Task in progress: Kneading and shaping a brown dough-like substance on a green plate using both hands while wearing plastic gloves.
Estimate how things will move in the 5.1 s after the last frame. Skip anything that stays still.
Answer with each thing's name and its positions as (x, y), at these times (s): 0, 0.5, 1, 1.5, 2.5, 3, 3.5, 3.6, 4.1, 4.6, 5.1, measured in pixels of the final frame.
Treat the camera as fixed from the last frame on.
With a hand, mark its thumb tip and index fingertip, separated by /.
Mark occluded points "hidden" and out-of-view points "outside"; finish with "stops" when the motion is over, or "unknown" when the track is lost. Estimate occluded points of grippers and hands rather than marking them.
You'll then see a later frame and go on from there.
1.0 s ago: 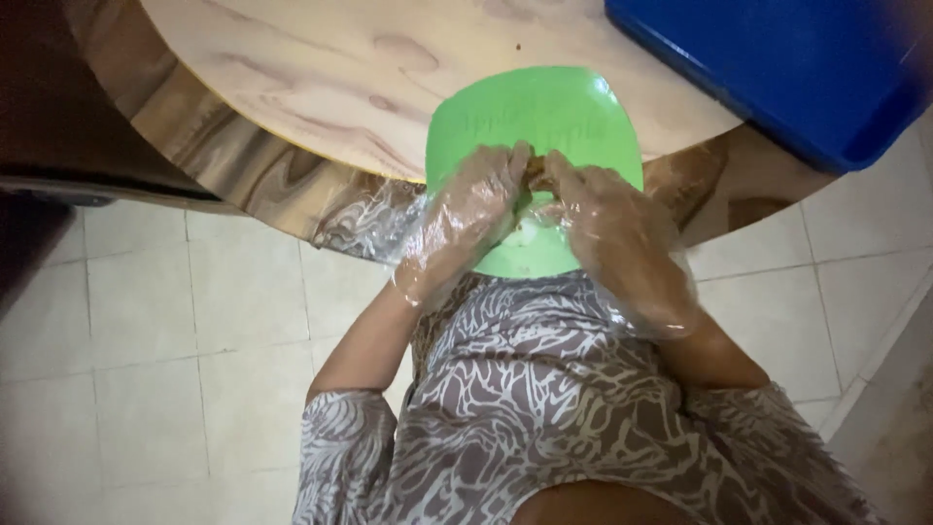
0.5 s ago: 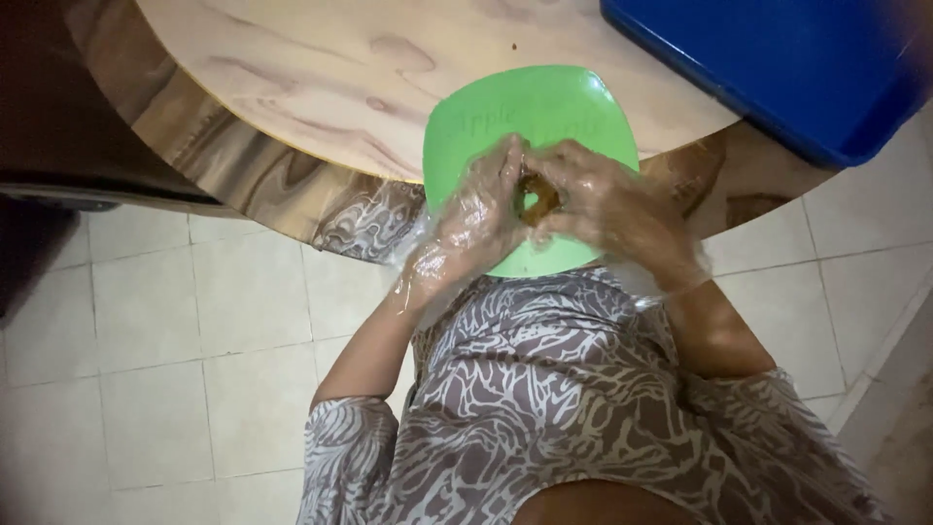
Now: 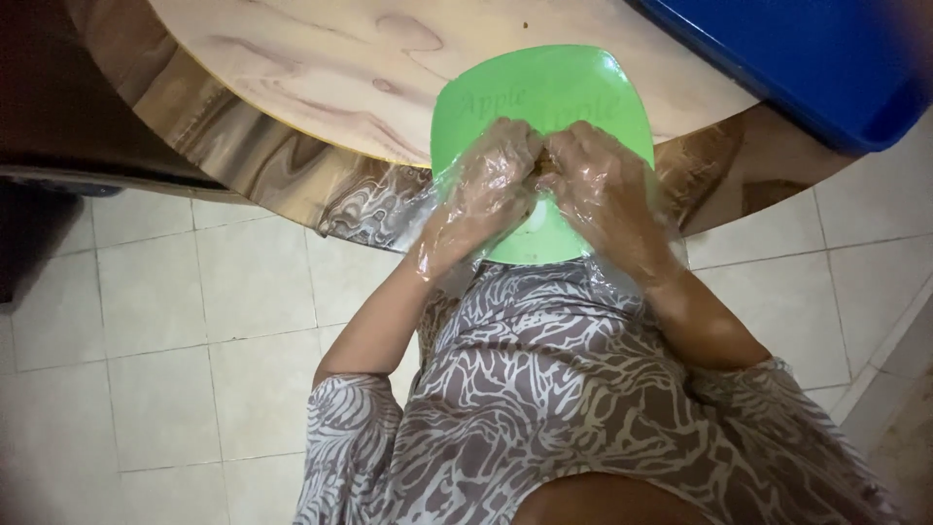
brown dough: (544, 163) (563, 163) (544, 154) (555, 146) (546, 158) (537, 162) (542, 151) (544, 145) (562, 154) (546, 155) (542, 171)
left hand: (533, 167)/(533, 172) (551, 164)/(551, 137) (551, 150)/(547, 170) (568, 185)/(540, 158) (509, 186)/(509, 164) (516, 184)/(516, 152) (547, 154)/(536, 170) (547, 154)/(541, 168) (537, 157)/(521, 147) (521, 143)/(524, 138) (568, 200)/(555, 151)
right hand: (533, 168)/(549, 145) (568, 156)/(565, 123) (559, 165)/(557, 137) (552, 173)/(548, 146) (574, 187)/(569, 141) (558, 181)/(560, 143) (568, 135)/(558, 142) (561, 134)/(554, 138) (578, 171)/(589, 151) (574, 175)/(553, 139) (556, 190)/(543, 122)

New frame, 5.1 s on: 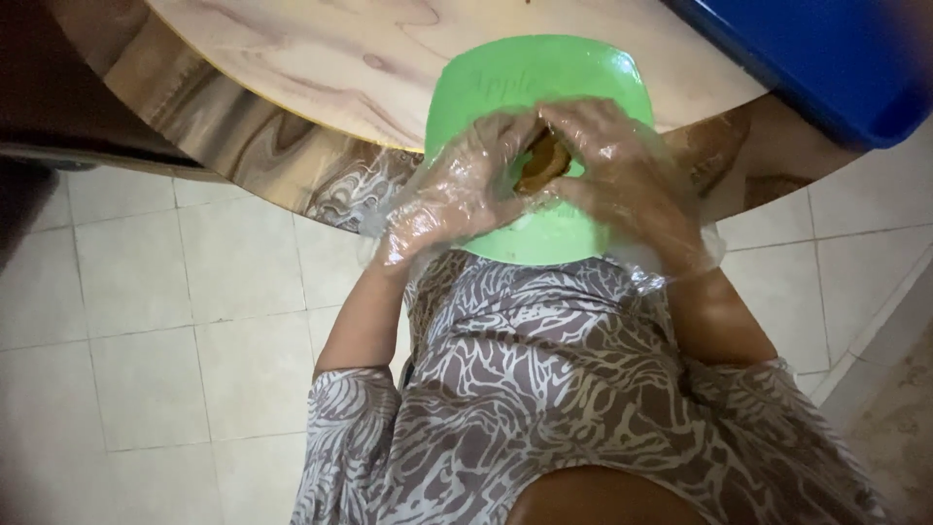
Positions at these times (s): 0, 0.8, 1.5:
brown dough: (541, 160) (538, 142) (521, 147)
left hand: (567, 193)/(555, 140) (516, 165)/(534, 132) (513, 125)/(511, 115)
right hand: (555, 180)/(544, 108) (542, 153)/(545, 136) (510, 177)/(510, 96)

